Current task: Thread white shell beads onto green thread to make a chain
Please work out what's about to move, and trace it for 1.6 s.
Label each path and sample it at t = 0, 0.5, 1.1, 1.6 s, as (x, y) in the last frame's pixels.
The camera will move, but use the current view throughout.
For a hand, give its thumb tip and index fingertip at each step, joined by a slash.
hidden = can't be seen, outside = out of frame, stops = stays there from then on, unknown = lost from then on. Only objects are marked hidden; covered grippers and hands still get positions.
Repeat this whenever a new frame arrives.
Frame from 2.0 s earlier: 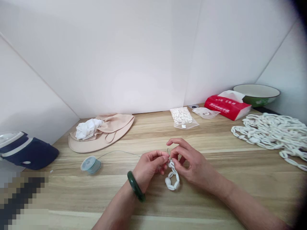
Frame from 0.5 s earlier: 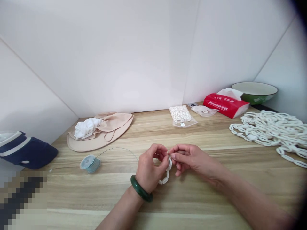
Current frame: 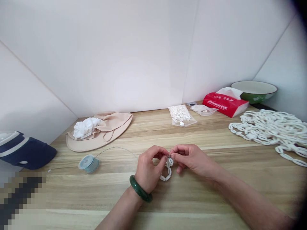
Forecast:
left hand: (167, 156)/(169, 156) (169, 157)/(172, 156) (169, 160)/(172, 164) (172, 155)/(171, 160)
right hand: (170, 155)/(172, 160) (169, 152)/(171, 157) (175, 148)/(173, 152) (172, 151)/(171, 155)

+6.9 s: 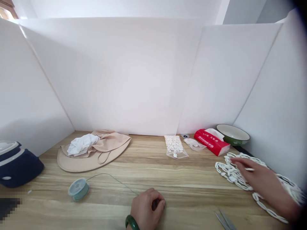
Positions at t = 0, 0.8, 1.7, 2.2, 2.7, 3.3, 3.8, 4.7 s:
green thread: (124, 185) (116, 179) (140, 168) (127, 185) stops
white cowrie shell bead: hidden hidden (158, 187) hidden hidden (161, 202) (126, 216) (126, 216)
white cowrie shell bead: hidden hidden (163, 177) hidden hidden hidden (154, 194) (123, 210)
left hand: (162, 201)/(165, 207) (142, 177)/(145, 182) (122, 168)/(124, 169) (172, 199)/(176, 181) (165, 201)/(171, 202) (157, 206)/(169, 198) (152, 194)/(160, 186) (154, 200)/(163, 186)
right hand: (236, 163)/(231, 163) (177, 160)/(172, 154) (181, 191)/(173, 176) unknown

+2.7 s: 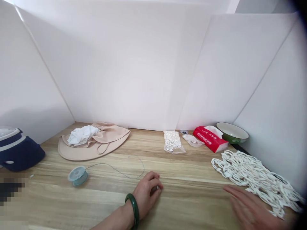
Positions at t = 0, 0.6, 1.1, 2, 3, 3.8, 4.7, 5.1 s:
white cowrie shell bead: hidden (155, 191) (121, 202) stops
white cowrie shell bead: hidden hidden (149, 184) (119, 196) stops
white cowrie shell bead: hidden hidden hidden hidden hidden hidden (184, 207) (191, 201)
white cowrie shell bead: hidden hidden hidden hidden hidden hidden (186, 191) (192, 195)
left hand: (159, 190)/(166, 192) (151, 195)/(163, 188) (147, 184)/(156, 177) (149, 189)/(158, 177) (126, 201)/(135, 200) (125, 198)/(136, 195) (178, 217)/(181, 193) (191, 206)/(194, 196)
right hand: (215, 194)/(209, 182) (173, 162)/(170, 154) (172, 159)/(170, 152) (168, 194)/(164, 177) (166, 154)/(167, 146) (174, 167)/(170, 159) (204, 194)/(198, 181) (204, 201)/(192, 190)

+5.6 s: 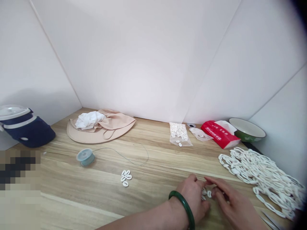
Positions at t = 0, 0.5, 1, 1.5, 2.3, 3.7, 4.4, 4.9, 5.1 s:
round white shell bead: hidden hidden hidden hidden hidden (204, 133) (188, 154) (169, 178) (169, 178)
left hand: (209, 204)/(209, 192) (173, 194)/(180, 191) (172, 194)/(180, 191) (171, 194)/(179, 193) (171, 197)/(178, 193) (169, 195)/(178, 192) (155, 173)/(162, 161) (161, 179)/(168, 173) (162, 179)/(168, 178)
right hand: (214, 186)/(204, 179) (186, 151)/(178, 147) (208, 191)/(198, 182) (177, 149)/(175, 143) (197, 139)/(197, 134) (207, 131)/(208, 129) (165, 175)/(158, 174) (185, 175)/(179, 167) (194, 190)/(186, 174)

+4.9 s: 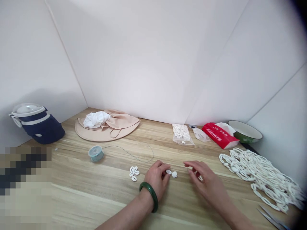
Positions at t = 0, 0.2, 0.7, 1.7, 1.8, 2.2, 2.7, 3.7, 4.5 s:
left hand: (167, 174)/(173, 170) (168, 175)/(173, 174) (165, 176)/(172, 174) (168, 176)/(173, 174) (168, 176)/(172, 174) (169, 177)/(173, 175) (179, 183)/(181, 183) (135, 179)/(142, 179) (119, 169)/(126, 168)
right hand: (190, 171)/(183, 164) (197, 185)/(190, 171) (239, 221)/(226, 200) (180, 190)/(172, 173) (190, 193)/(181, 177) (238, 222)/(229, 201) (231, 217)/(225, 198) (198, 162)/(196, 160) (177, 160)/(176, 156)

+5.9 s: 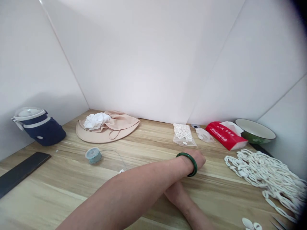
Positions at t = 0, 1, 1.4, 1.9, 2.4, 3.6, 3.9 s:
green thread: (120, 157) (123, 161) (123, 160) (123, 162) (126, 160) stops
left hand: (210, 165)/(207, 159) (154, 165)/(156, 163) (153, 164)/(157, 165) (153, 164)/(155, 166) (152, 164)/(151, 156) (151, 171)/(155, 153) (152, 174)/(158, 155)
right hand: (156, 167)/(154, 161) (159, 168)/(158, 173) (156, 171)/(155, 180) (157, 170)/(157, 173) (159, 168)/(159, 171) (157, 169)/(154, 173) (154, 170)/(154, 173)

